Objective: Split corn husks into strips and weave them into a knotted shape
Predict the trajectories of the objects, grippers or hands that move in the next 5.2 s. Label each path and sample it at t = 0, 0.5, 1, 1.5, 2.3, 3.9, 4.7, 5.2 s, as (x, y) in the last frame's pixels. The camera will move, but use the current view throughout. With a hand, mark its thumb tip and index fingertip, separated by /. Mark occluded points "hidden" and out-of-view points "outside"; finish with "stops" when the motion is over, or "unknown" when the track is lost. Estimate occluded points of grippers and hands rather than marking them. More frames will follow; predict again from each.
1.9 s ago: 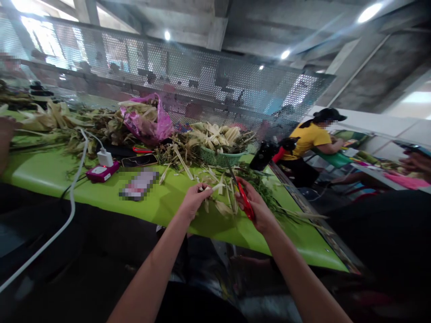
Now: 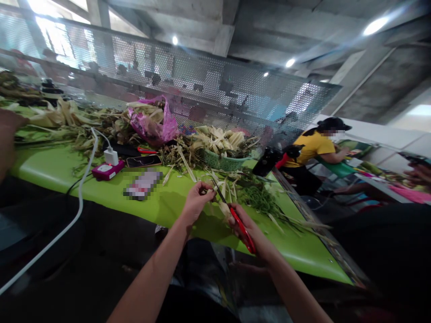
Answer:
red and yellow handled scissors: (236, 217) (236, 217) (239, 205) (239, 196) (252, 205) hidden (266, 220) (266, 220)
knotted corn husk piece: (217, 199) (217, 199) (219, 190) (220, 190) (210, 184) (213, 184) (227, 193) (228, 197)
left hand: (217, 192)/(211, 190) (218, 192)/(211, 190) (215, 188)/(204, 190) (221, 198)/(214, 186) (215, 192)/(206, 190) (218, 194)/(211, 191) (224, 199)/(219, 195) (227, 203)/(224, 201)
right hand: (227, 216)/(224, 208) (225, 214)/(224, 210) (228, 204)/(234, 194) (227, 197)/(234, 186) (241, 205)/(244, 191) unknown

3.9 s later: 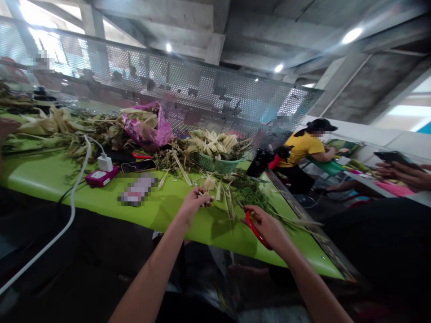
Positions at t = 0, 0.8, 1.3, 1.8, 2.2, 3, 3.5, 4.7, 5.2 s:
knotted corn husk piece: (207, 187) (220, 195) (221, 199) (221, 195) (211, 195) (212, 198) stops
left hand: (211, 196)/(205, 194) (218, 202)/(213, 197) (221, 205)/(218, 203) (218, 199)/(213, 197) (211, 192)/(209, 191) (215, 197)/(213, 194) (212, 196)/(211, 193) (214, 197)/(212, 193) (215, 200)/(211, 192)

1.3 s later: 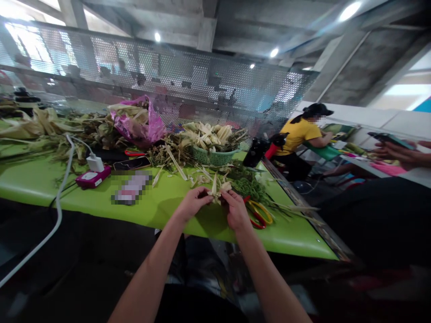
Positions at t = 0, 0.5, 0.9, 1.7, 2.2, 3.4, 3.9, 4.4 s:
knotted corn husk piece: (216, 191) (215, 188) (206, 189) (207, 191) stops
left hand: (215, 197)/(213, 196) (212, 191)/(207, 190) (205, 185)/(204, 185) (209, 190)/(208, 187) (207, 189)/(206, 186) (208, 190)/(207, 186) (209, 193)/(206, 185) (207, 190)/(206, 185)
right hand: (221, 191)/(220, 193) (220, 192)/(221, 190) (213, 197)/(213, 196) (214, 196)/(215, 199) (214, 199)/(213, 198) (211, 198)/(212, 198) (215, 198)/(216, 199) (212, 199)/(213, 201)

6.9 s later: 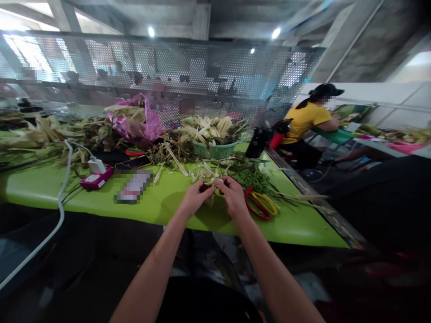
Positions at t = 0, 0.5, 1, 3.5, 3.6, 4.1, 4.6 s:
knotted corn husk piece: (213, 188) (203, 186) (204, 187) (200, 186) (200, 182) (202, 184) (206, 180)
left hand: (216, 190)/(213, 189) (206, 182)/(202, 182) (204, 180)/(202, 183) (202, 180)/(199, 181) (202, 180)/(200, 181) (203, 181)/(203, 184) (207, 183)/(206, 182)
right hand: (217, 180)/(217, 182) (207, 191)/(209, 189) (207, 192)/(209, 191) unknown

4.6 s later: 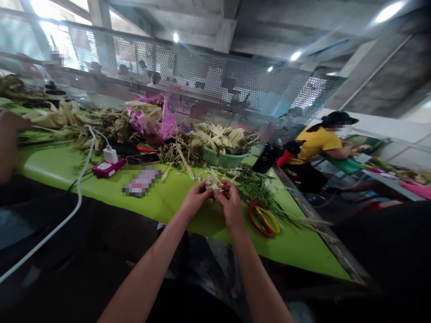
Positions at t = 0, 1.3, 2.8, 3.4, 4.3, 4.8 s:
red and yellow handled scissors: (260, 214) (260, 214) (255, 212) (253, 211) (250, 209) (243, 210)
knotted corn husk piece: (214, 187) (210, 193) (205, 188) stops
left hand: (215, 190)/(213, 189) (216, 193)/(214, 189) (211, 187)/(209, 187) (208, 185)/(204, 184) stops
right hand: (216, 191)/(220, 184) (222, 190)/(222, 191) (254, 208)/(252, 202) unknown

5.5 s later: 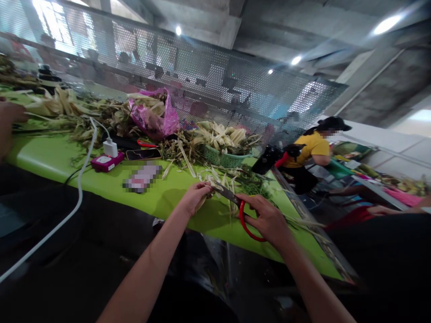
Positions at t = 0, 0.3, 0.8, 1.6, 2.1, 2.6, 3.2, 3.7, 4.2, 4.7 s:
red and yellow handled scissors: (241, 207) (241, 206) (240, 206) (237, 205) (254, 203) (269, 212) stops
knotted corn husk piece: (208, 189) (209, 190) (206, 193) (205, 194) (208, 194) (215, 193) (213, 193) (212, 186) (217, 189) (222, 194)
left hand: (215, 187)/(212, 187) (215, 186)/(213, 187) (214, 186)/(211, 185) (215, 188)/(212, 187) (214, 186)/(211, 185) (219, 190)/(215, 186) (218, 189)/(216, 187) (217, 187)/(213, 182) (222, 193)/(217, 189) (225, 194)/(219, 194)
right hand: (243, 212)/(237, 196) (241, 212)/(237, 196) (240, 213)/(238, 197) (237, 210)/(236, 196) (252, 204)/(252, 194) (236, 185)/(228, 188) (222, 188)/(223, 192) (229, 186)/(229, 184) (228, 189)/(227, 191) (229, 190)/(228, 187)

